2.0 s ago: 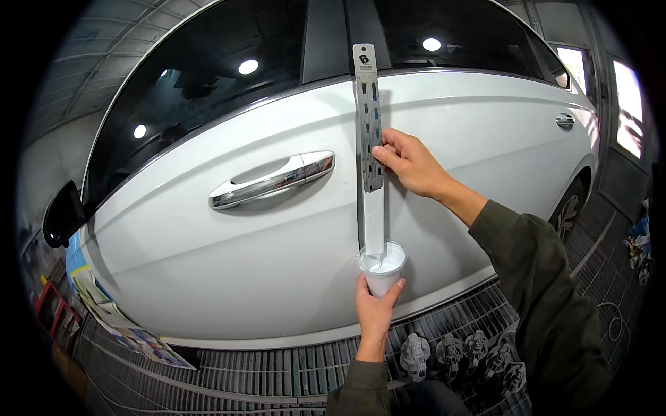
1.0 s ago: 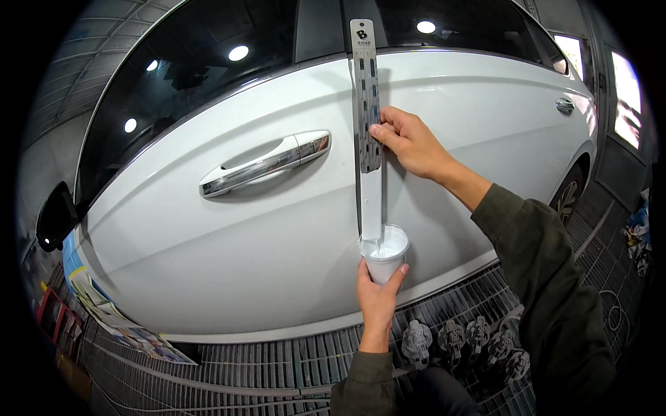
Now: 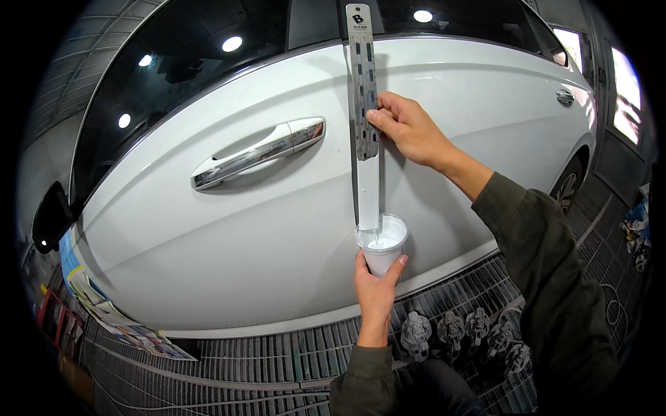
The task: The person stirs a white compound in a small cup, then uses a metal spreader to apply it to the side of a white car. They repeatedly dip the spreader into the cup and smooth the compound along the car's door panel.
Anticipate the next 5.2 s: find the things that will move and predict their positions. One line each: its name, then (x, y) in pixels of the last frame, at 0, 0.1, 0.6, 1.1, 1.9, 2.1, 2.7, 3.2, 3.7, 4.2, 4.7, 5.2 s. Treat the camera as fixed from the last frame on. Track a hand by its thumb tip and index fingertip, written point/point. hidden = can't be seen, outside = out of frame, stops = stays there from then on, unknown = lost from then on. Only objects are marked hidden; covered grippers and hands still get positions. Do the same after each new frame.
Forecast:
clear plastic cup of white paint: (382, 243) (382, 244) (381, 243) (383, 243) (383, 241) (383, 241) (383, 241) (381, 260) (379, 276) stops
metal paint mixing stick: (365, 116) (366, 117) (374, 142) (374, 163) (370, 127) (368, 125) (367, 126) (362, 192) (350, 197) (353, 194) (350, 196) (359, 206)
right hand: (368, 114)/(381, 124) (369, 114)/(382, 124) (382, 165)/(395, 167) (385, 190)/(393, 190) (371, 108)/(385, 121) (369, 107)/(385, 121) (368, 106)/(384, 119) (443, 191)/(436, 197) (475, 373)/(474, 381) (467, 364)/(464, 370) (466, 351)/(480, 348) (484, 317)/(480, 320)

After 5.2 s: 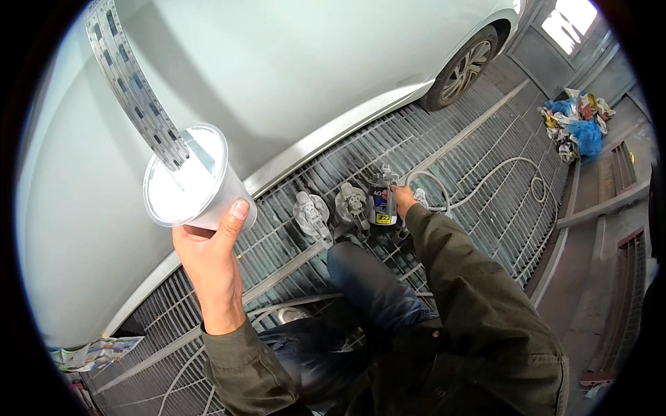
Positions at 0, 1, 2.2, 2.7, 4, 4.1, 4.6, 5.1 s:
clear plastic cup of white paint: (198, 182) (315, 178) (313, 169) (312, 169) (312, 170) (312, 170) (308, 177) (296, 190)
metal paint mixing stick: (135, 94) (265, 68) (267, 58) (265, 57) (267, 57) (268, 57) (265, 67) (247, 78)
black toner can with grey pouring lid: (383, 198) (429, 64) (385, 52) (381, 50) (376, 50) (376, 50) (385, 82) (393, 147)
left hand: (240, 202)/(202, 175) (345, 204)/(296, 173) (345, 199)/(291, 162) (346, 197)/(292, 164) (347, 197)/(292, 162) (346, 198)/(292, 163) (340, 204)/(288, 171) (330, 215)/(281, 181)
right hand: (389, 185)/(385, 188) outside unknown

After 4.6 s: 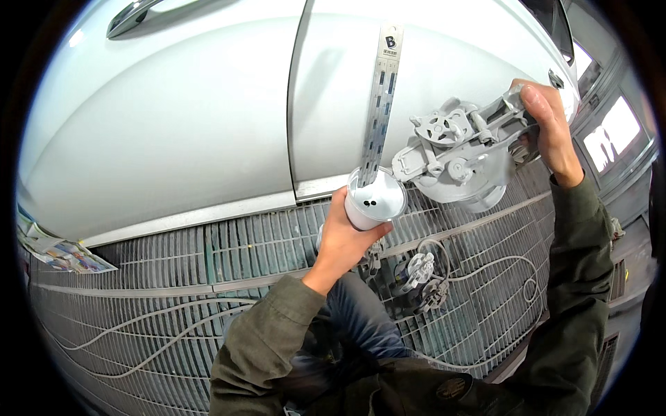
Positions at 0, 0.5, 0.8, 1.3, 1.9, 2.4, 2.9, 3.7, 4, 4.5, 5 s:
clear plastic cup of white paint: (375, 199) (361, 204) (341, 204) (367, 218) (373, 214) (358, 208) (370, 207) (377, 198) stops
metal paint mixing stick: (381, 106) (364, 106) (332, 103) (369, 115) (378, 115) (355, 116) (373, 120) (384, 106) (384, 105) (387, 100) (388, 99)
black toner can with grey pouring lid: (459, 156) (437, 204) (412, 220) (407, 246) stops
yellow toner can with grey pouring lid: (373, 256) (373, 256) (373, 256) (374, 261) (375, 265) (393, 251) (573, 172) (407, 172) (395, 179) (388, 178) (389, 174)
left hand: (390, 228)/(359, 188) (380, 233)/(351, 193) (367, 237)/(338, 197) (383, 247)/(357, 199) (390, 243)/(361, 194) (377, 236)/(350, 201) (384, 233)/(356, 199) (391, 226)/(363, 187) stops
right hand: (529, 88)/(512, 117) (505, 170)/(483, 190) (432, 212)/(420, 216) (404, 257)/(397, 260) (371, 263)/(374, 265) (398, 224)/(394, 239) (512, 154)/(519, 162) (533, 86)/(526, 106) (533, 87)/(523, 104) (534, 84)/(523, 99) (531, 80)/(523, 96)

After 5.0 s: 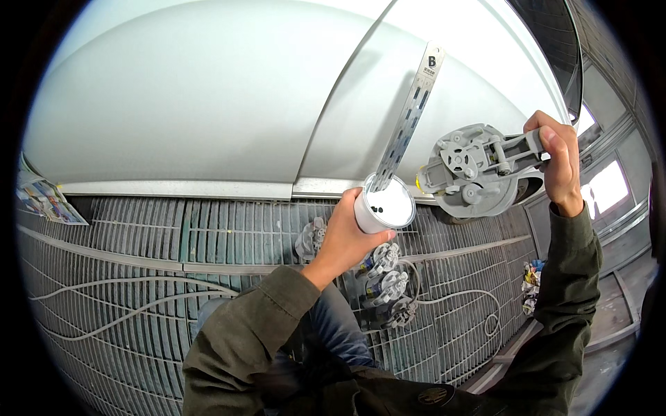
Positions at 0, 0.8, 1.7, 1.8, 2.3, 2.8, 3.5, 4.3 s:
clear plastic cup of white paint: (384, 205) (384, 204) (363, 203) (361, 203) (357, 231) (348, 243) (318, 224) (324, 225)
metal paint mixing stick: (412, 118) (413, 117) (380, 114) (376, 116) (383, 130) (397, 163) (472, 124) (477, 141)
yellow toner can with grey pouring lid: (475, 172) (473, 171) (402, 252) (380, 266) (357, 259) stops
left hand: (391, 234)/(367, 190) (393, 234)/(368, 192) (377, 235)/(354, 192) (376, 235)/(353, 192) (369, 264)/(353, 210) (356, 274)/(351, 225) (339, 253)/(323, 209) (339, 258)/(321, 210)
right hand: (547, 131)/(533, 142) (545, 133)/(540, 147) (436, 221)/(429, 231) (403, 240)/(397, 250) (354, 274)/(352, 276) (382, 202)/(375, 186) (464, 127)/(453, 126) (478, 143)/(469, 142)

